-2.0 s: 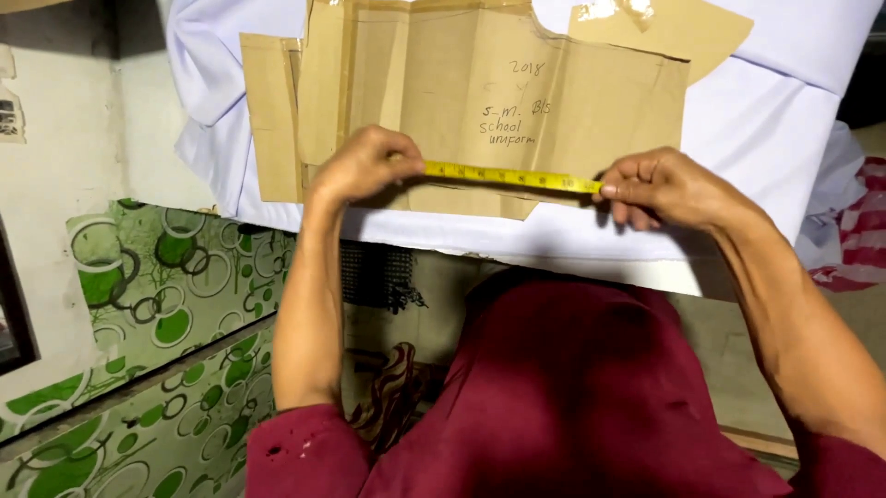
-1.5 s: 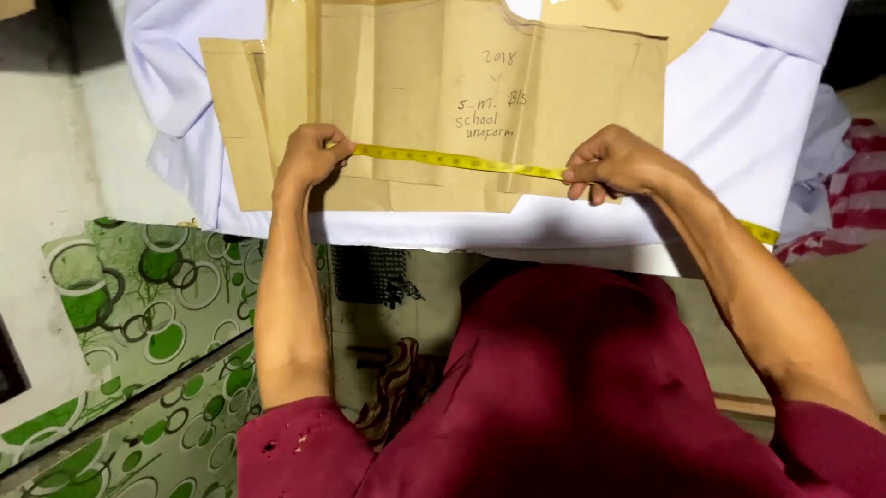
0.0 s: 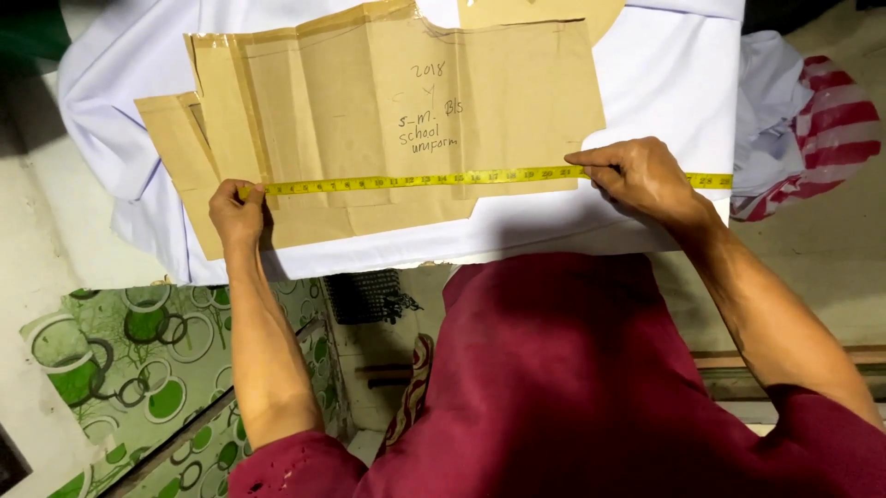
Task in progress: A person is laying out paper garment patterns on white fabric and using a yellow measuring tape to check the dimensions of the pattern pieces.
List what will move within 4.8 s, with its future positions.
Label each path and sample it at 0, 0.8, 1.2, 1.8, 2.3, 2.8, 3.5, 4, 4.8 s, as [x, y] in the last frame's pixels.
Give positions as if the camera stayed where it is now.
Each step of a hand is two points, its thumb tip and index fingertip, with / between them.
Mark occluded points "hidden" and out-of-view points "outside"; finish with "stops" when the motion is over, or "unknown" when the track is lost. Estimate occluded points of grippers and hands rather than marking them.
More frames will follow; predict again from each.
yellow measuring tape: [464, 178] [461, 188] [447, 187] [446, 189] [446, 188] [446, 190] [458, 194] stops
left hand: [257, 186]/[256, 188] [250, 195]/[244, 198] [248, 194]/[250, 198] [251, 197]/[224, 201] [248, 200]/[233, 197] [248, 206]/[231, 205] [239, 204]/[225, 211] [235, 204]/[226, 208] [241, 202]/[241, 201]

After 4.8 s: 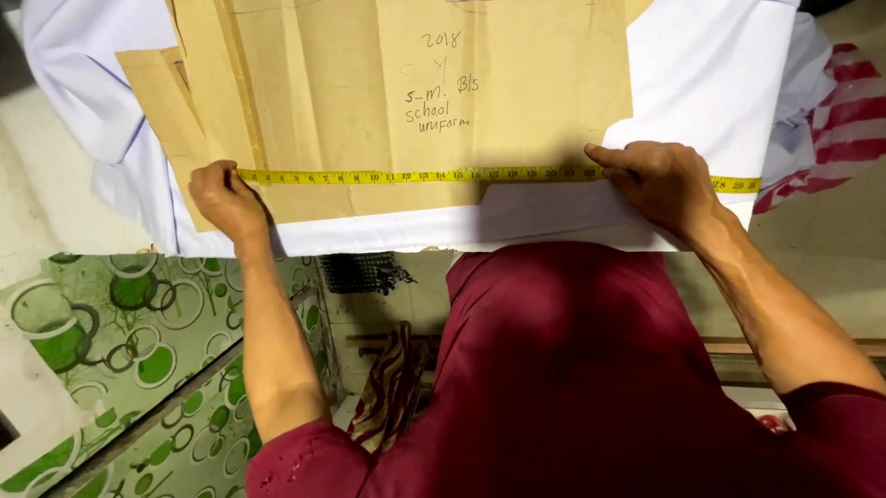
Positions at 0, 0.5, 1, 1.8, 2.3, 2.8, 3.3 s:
left hand: [227, 167]/[227, 166] [245, 172]/[230, 164] stops

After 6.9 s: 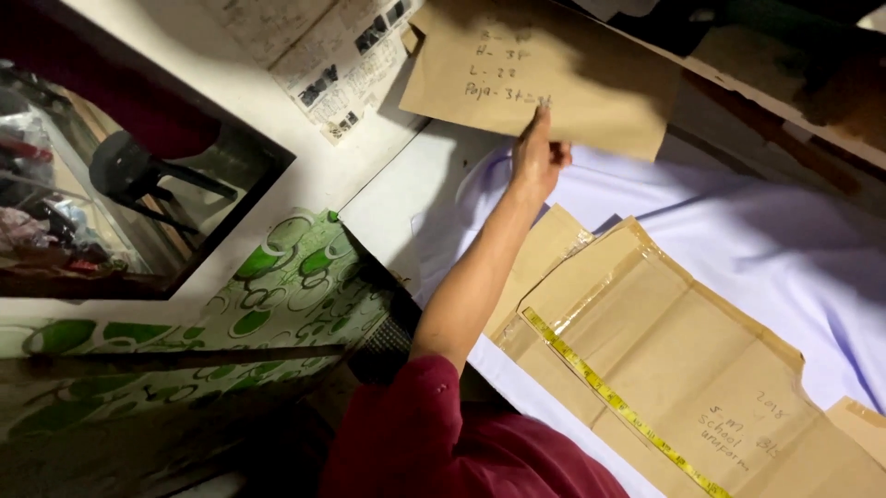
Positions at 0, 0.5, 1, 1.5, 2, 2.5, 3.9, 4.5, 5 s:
yellow measuring tape: hidden [674, 474] [668, 466] [682, 467] [696, 469] [713, 493] outside stops
brown paper sheet with handwritten measurements: [540, 76] [521, 97] [503, 117] [532, 127] [532, 127] hidden hidden hidden hidden

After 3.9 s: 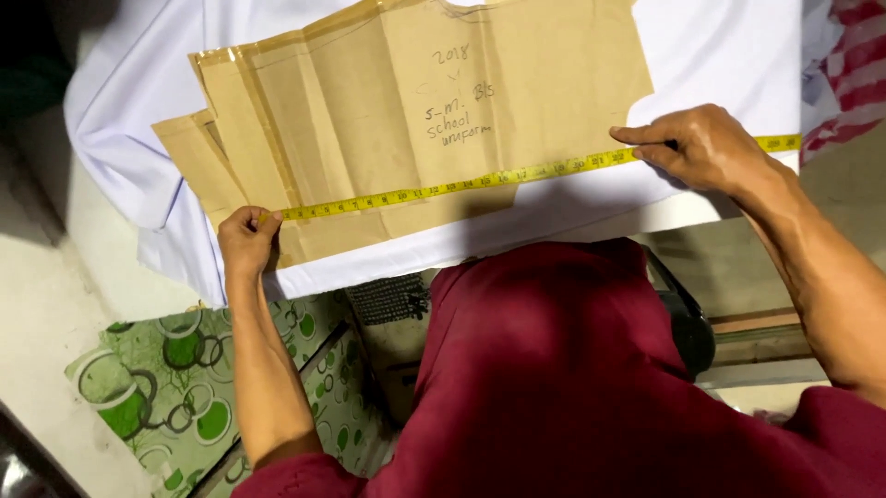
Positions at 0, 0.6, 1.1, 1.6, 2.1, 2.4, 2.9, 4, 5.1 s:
yellow measuring tape: [498, 178] [498, 180] [498, 181] [488, 188] [481, 186] [477, 188] [464, 194] [468, 191] [475, 182]
left hand: [278, 213]/[268, 227] [278, 214]/[272, 225] [277, 216]/[271, 226] [276, 220]/[269, 235] [276, 218]/[274, 228] [274, 225]/[256, 233] [299, 221]/[272, 229] [298, 223]/[271, 228] [298, 215]/[274, 217]
right hand: [642, 151]/[618, 132] [642, 153]/[619, 133] [640, 153]/[618, 133] [645, 154]/[627, 132] [652, 150]/[636, 125] [654, 149]/[638, 123] [645, 158]/[630, 129] [654, 152]/[636, 125] [637, 154]/[620, 129]

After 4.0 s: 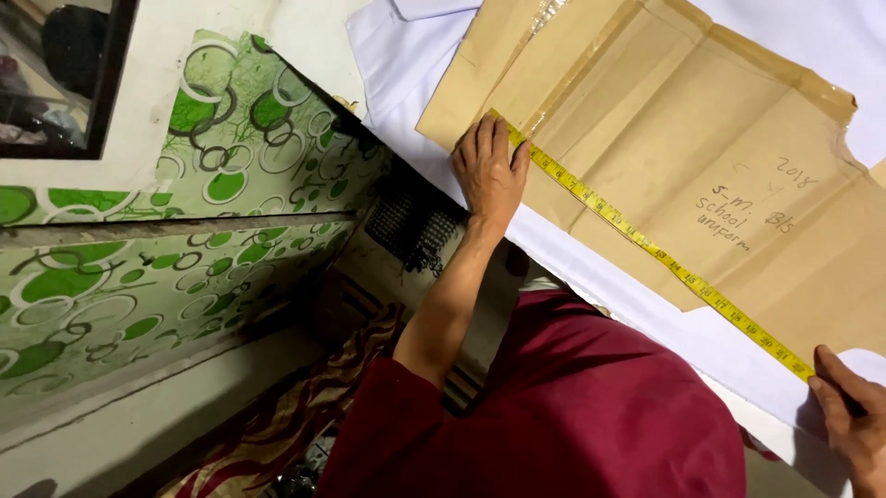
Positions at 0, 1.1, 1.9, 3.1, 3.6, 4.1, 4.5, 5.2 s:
yellow measuring tape: [671, 264] [692, 267] [692, 269] [693, 270] [693, 270] [695, 270] [695, 269] [682, 272]

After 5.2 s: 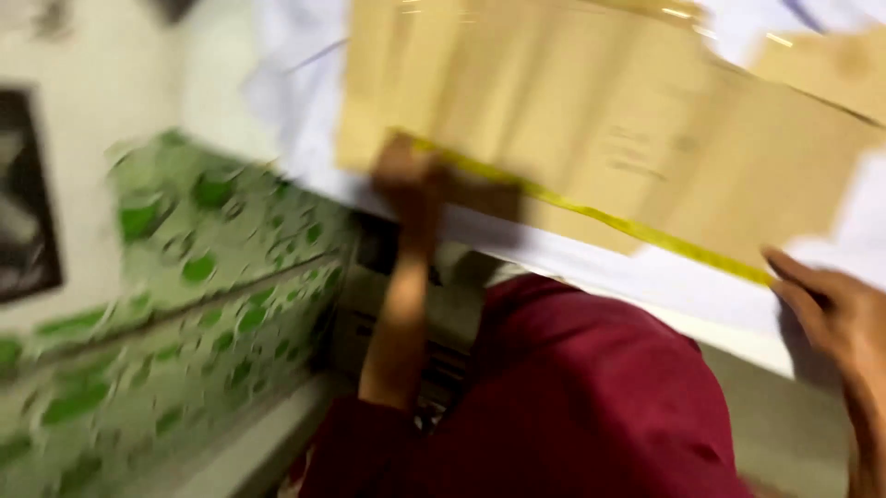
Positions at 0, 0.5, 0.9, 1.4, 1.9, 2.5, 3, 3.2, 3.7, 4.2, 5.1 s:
yellow measuring tape: [609, 220] [569, 204] [575, 201] [562, 194] [547, 189] [540, 186] [545, 187] [546, 189] [547, 190] [559, 194] [557, 194]
left hand: [424, 153]/[411, 142] [436, 160]/[410, 136] [403, 159]/[404, 137] [388, 155]/[399, 138] [385, 152]/[399, 135] [385, 154]/[396, 136] [385, 155]/[398, 137] [385, 156]/[398, 136] [379, 154]/[391, 132] [379, 108]/[382, 105] [411, 136]/[402, 137]
right hand: [777, 280]/[771, 247] [624, 207]/[630, 227] [441, 164]/[436, 148] [447, 148]/[452, 145] [434, 139]/[450, 143] stops

